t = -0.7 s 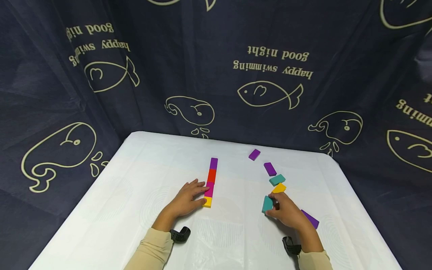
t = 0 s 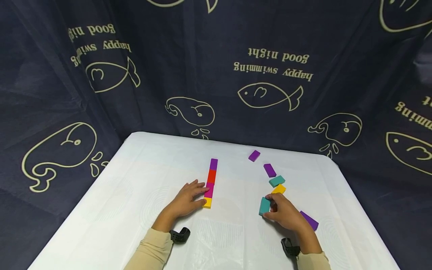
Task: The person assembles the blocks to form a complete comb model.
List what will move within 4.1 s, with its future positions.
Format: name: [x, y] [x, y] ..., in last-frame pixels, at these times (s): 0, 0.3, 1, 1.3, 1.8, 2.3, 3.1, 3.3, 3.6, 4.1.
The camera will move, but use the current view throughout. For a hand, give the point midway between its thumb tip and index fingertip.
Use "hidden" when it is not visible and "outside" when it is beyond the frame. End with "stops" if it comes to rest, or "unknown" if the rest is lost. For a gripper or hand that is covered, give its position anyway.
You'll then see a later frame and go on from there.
teal block: [265, 206] [257, 201] [229, 201] [221, 206] [207, 216] stops
right hand: [266, 207] [258, 202] [229, 202] [220, 207] [206, 217] [205, 221] [204, 218] [204, 218] [204, 218] [218, 209]

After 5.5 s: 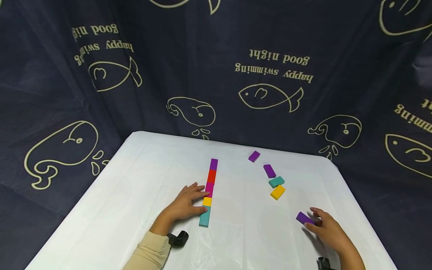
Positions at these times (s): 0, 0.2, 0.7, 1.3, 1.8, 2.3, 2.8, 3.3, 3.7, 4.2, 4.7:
purple block: [306, 221] [304, 221] [299, 221] [295, 220] [294, 219] [276, 213] [253, 206] [237, 211] [222, 218] [209, 230] [205, 236]
right hand: [309, 218] [307, 218] [301, 221] [299, 222] [297, 222] [278, 215] [254, 209] [238, 214] [222, 220] [209, 231] [205, 238]

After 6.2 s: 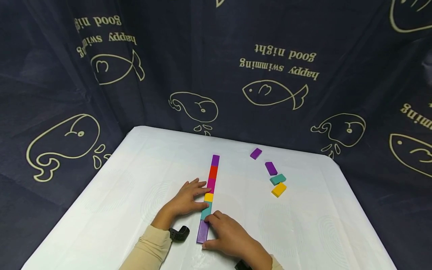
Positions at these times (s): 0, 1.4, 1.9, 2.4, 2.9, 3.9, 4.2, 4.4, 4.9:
yellow block: [279, 190] [280, 190] [278, 192] [274, 194] [260, 180] [236, 162] [232, 160] [230, 159] [227, 160]
left hand: [209, 199] [216, 175] stops
right hand: [203, 236] [282, 190] [282, 192] [277, 195] [264, 182] [239, 163] [234, 161] [232, 159] [229, 161]

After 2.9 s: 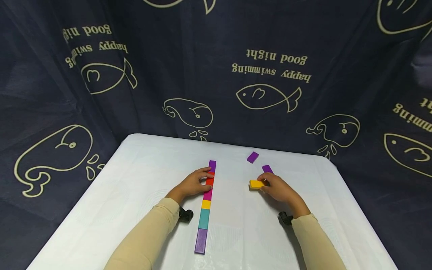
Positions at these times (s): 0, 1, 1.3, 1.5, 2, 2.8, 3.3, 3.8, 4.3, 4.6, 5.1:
yellow block: [257, 184] [232, 167] [228, 165] [226, 164] [223, 164] stops
right hand: [261, 186] [235, 168] [231, 165] [228, 164] [225, 166] [224, 166] [225, 165] [252, 166] [275, 178] [278, 182] [276, 183]

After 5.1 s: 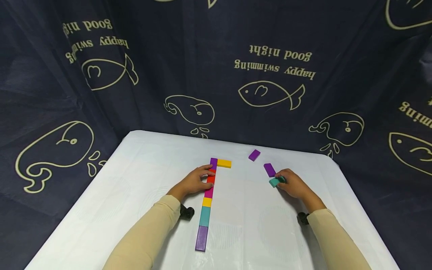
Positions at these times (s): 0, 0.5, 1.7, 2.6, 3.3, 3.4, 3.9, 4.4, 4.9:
teal block: [276, 181] [275, 182] [247, 173] [228, 172] [223, 170] stops
right hand: [278, 181] [278, 183] [250, 174] [230, 172] [225, 172] [225, 172] [224, 173] [224, 172] [239, 165]

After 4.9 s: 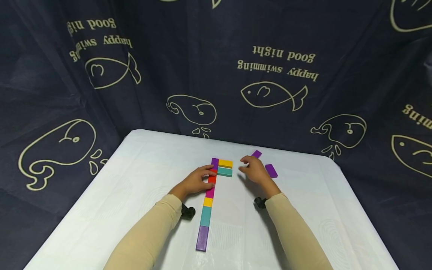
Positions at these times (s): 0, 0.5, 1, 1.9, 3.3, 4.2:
purple block: [271, 171] [271, 170] [271, 170] [269, 169] [232, 175] [224, 180]
right hand: [241, 166] [270, 168] [273, 168] [272, 170] [233, 177] [224, 181]

